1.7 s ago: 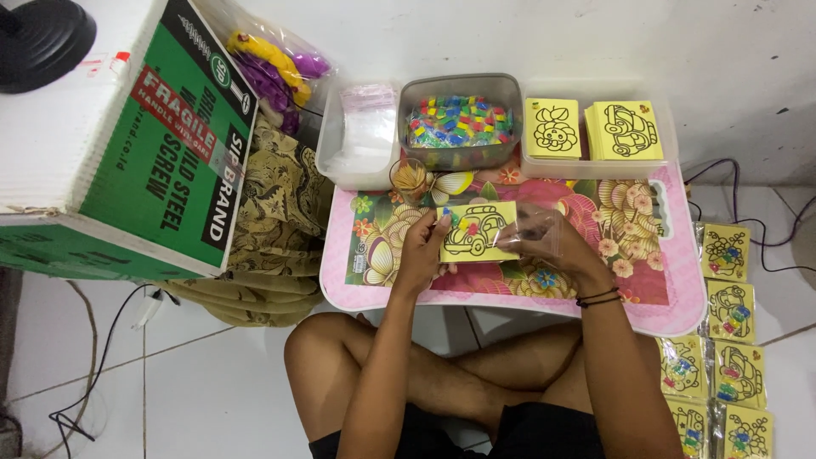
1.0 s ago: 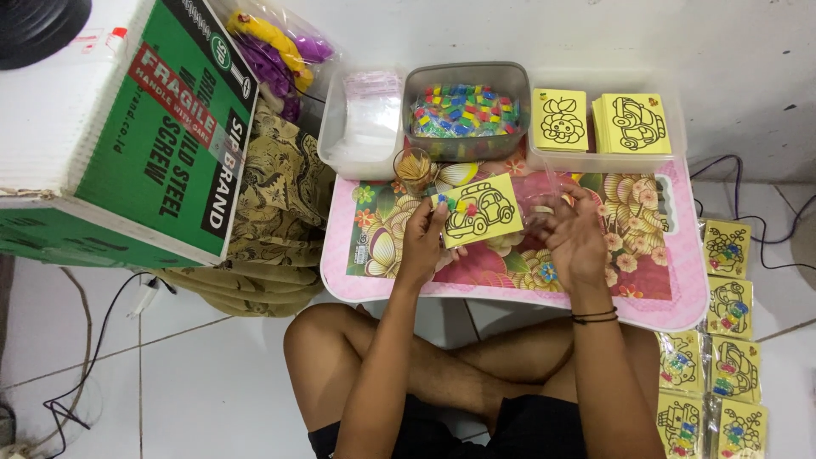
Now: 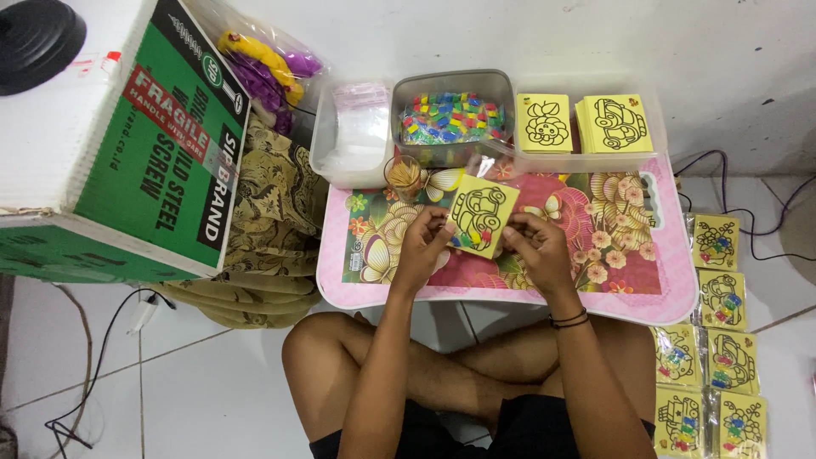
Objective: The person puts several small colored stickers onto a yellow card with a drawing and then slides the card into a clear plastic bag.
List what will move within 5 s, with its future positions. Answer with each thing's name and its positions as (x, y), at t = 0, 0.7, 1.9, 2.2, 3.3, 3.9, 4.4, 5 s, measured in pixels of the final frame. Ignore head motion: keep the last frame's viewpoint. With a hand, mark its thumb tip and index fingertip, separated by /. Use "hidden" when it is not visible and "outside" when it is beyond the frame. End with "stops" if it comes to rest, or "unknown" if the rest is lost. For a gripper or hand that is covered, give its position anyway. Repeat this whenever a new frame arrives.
yellow car card with colored stickers in clear bag: (482, 217) (473, 213) (471, 216) (482, 229) (484, 242) (481, 249) stops
left hand: (451, 224)/(452, 217) (455, 223)/(456, 222) (441, 219)/(447, 219) (454, 227)/(455, 226) (455, 226)/(448, 199) (460, 239)/(460, 203) (458, 235)/(458, 200) (451, 224)/(459, 206)
right hand: (506, 230)/(503, 222) (496, 233)/(499, 231) (523, 221)/(522, 199) (524, 223)/(521, 197) (509, 228)/(515, 204) (503, 232)/(509, 206) (504, 229)/(508, 217) (504, 230)/(507, 221)

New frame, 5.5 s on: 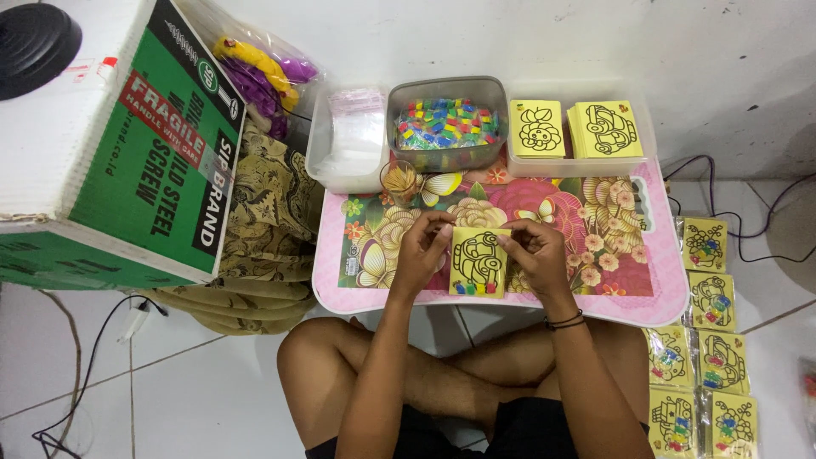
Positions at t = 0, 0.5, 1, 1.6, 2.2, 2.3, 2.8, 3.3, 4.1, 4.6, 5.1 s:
yellow car card with colored stickers in clear bag: (478, 261) (478, 258) (472, 256) (476, 260) (485, 260) (486, 257) (481, 258) (483, 257) (485, 257) (476, 251) (485, 237)
left hand: (449, 227)/(454, 220) (451, 224)/(452, 228) (441, 222)/(444, 233) (447, 225)/(448, 234) (444, 227)/(462, 219) (443, 232)/(456, 214) (451, 228)/(455, 225) (453, 231)/(456, 230) (457, 228)/(458, 233) (447, 222)/(449, 226) (453, 226)/(453, 222)
right hand: (498, 238)/(500, 230) (498, 229)/(500, 227) (522, 220)/(515, 225) (495, 232)/(498, 235) (507, 224)/(505, 229) (509, 223)/(506, 223) (501, 227)/(505, 226) (505, 226)/(508, 233) (512, 223)/(510, 234) (506, 223)/(506, 212) (511, 223)/(512, 216)

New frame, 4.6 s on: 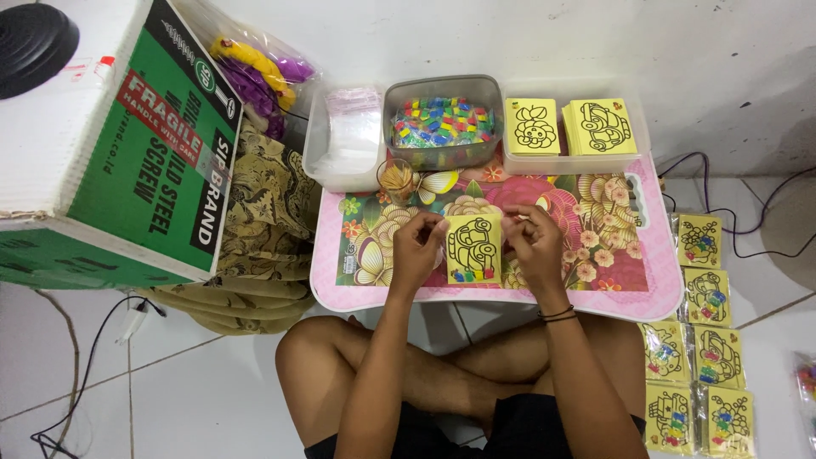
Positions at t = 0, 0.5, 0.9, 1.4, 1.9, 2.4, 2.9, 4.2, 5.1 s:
yellow car card with colored stickers in clear bag: (474, 249) (484, 234) (528, 229) (711, 254) (752, 311) (691, 289) (662, 285) (674, 275) hidden
left hand: (445, 220)/(448, 224) (452, 224)/(452, 219) (443, 224)/(450, 218) (452, 227)/(459, 225) (458, 232)/(466, 231) (455, 226)/(460, 227) (455, 224)/(456, 225) (457, 223)/(463, 224) (457, 232)/(462, 221)
right hand: (504, 220)/(504, 210) (509, 220)/(510, 213) (559, 217)/(556, 206) (748, 261)/(761, 235) (784, 317)/(794, 292) (724, 312)/(719, 284) (667, 288)/(674, 268) (668, 273)/(685, 254) (369, 153)/(367, 132)

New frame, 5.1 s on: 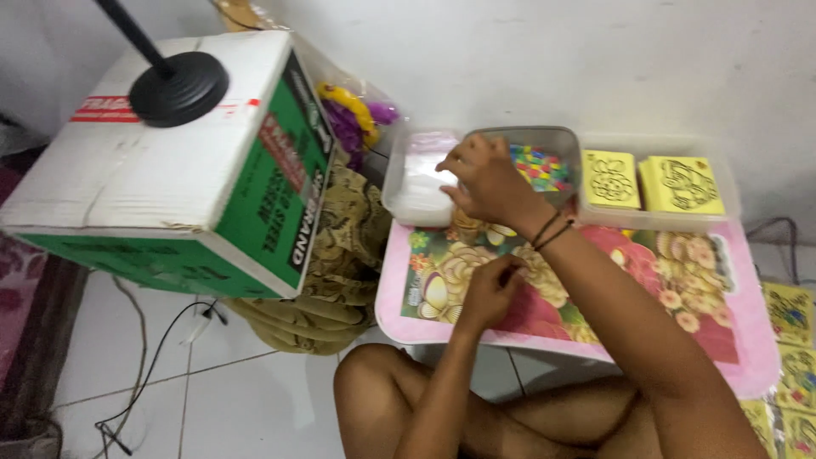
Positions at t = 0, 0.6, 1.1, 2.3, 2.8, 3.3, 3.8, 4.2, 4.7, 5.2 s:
clear plastic bag: hidden (430, 163) (430, 161) (532, 296) (539, 294) (541, 287) (543, 274) (545, 276) stops
left hand: (521, 275)/(527, 265) (521, 282)/(521, 282) (525, 276)/(533, 273) (523, 271)/(528, 275) (537, 277)/(531, 272) (534, 273)/(528, 267) (530, 277)/(523, 288) (537, 279)/(532, 279) stops
right hand: (445, 192)/(445, 173) (428, 197)/(414, 190) (450, 167)/(433, 147) (551, 358)/(545, 354) (586, 245)/(573, 222) (549, 287)/(551, 268) (571, 250)/(563, 266) (600, 239)/(583, 245) (665, 195)/(680, 186) (667, 196)/(688, 196)

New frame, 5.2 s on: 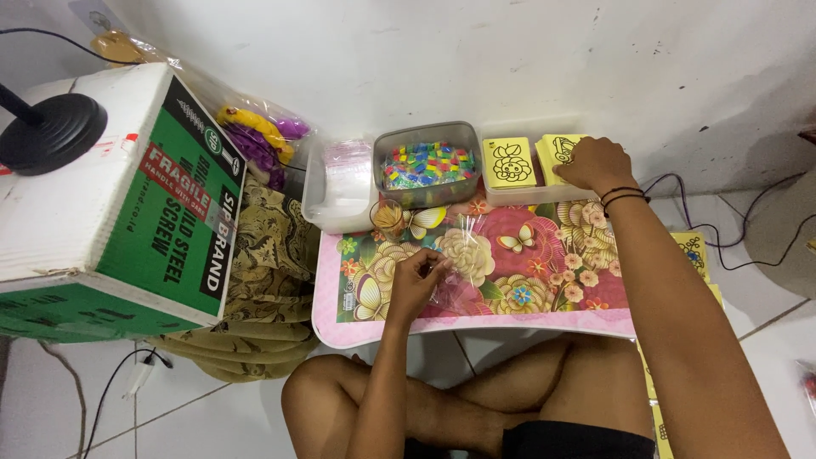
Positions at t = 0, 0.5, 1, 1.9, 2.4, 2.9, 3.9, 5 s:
clear plastic bag: (462, 259) (457, 260) (459, 263) (468, 270) (468, 270) (464, 276) stops
yellow card with car drawing: (567, 153) (557, 154) (525, 148) (505, 213) (512, 218) (502, 236) stops
right hand: (558, 170)/(576, 168) (569, 168)/(571, 170) (550, 141)/(551, 142) (524, 225)/(540, 210) (530, 229)/(551, 211) (524, 239)/(531, 213) (534, 235)/(546, 214) (533, 234)/(543, 213)

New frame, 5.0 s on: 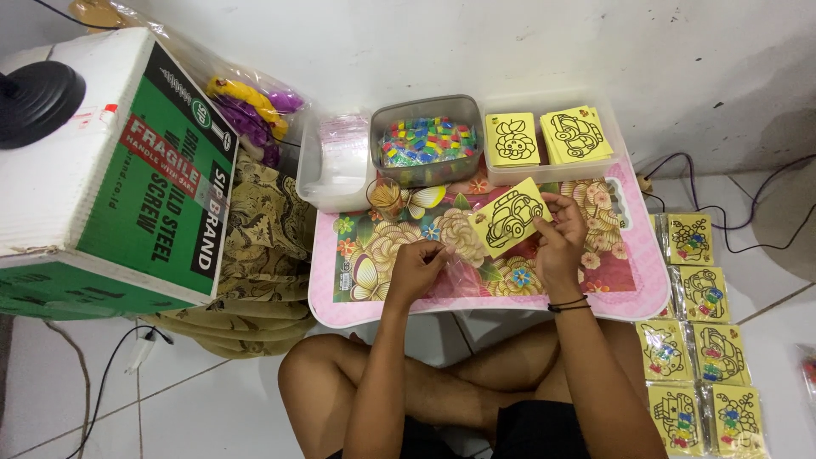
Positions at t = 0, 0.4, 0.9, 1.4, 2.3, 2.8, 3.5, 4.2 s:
clear plastic bag: (463, 261) (469, 259) (471, 258) (467, 261) (470, 264) (467, 265) (476, 231) (465, 235)
yellow card with car drawing: (510, 217) (491, 228) (475, 244) (468, 252) (469, 264) (465, 268) (460, 236) (453, 238)
left hand: (452, 250)/(451, 262) (459, 253)/(455, 266) (453, 256)/(443, 271) (456, 254)/(445, 270) (450, 250)/(452, 260) (445, 243)/(452, 252) (441, 246)/(444, 233) (438, 249)/(442, 234)
right hand: (536, 216)/(547, 194) (515, 222)/(521, 201) (513, 219)/(498, 215) (487, 251)/(485, 224) (490, 243)/(483, 233) (490, 244)/(487, 238) (512, 226)/(512, 228) (460, 149)/(452, 135)

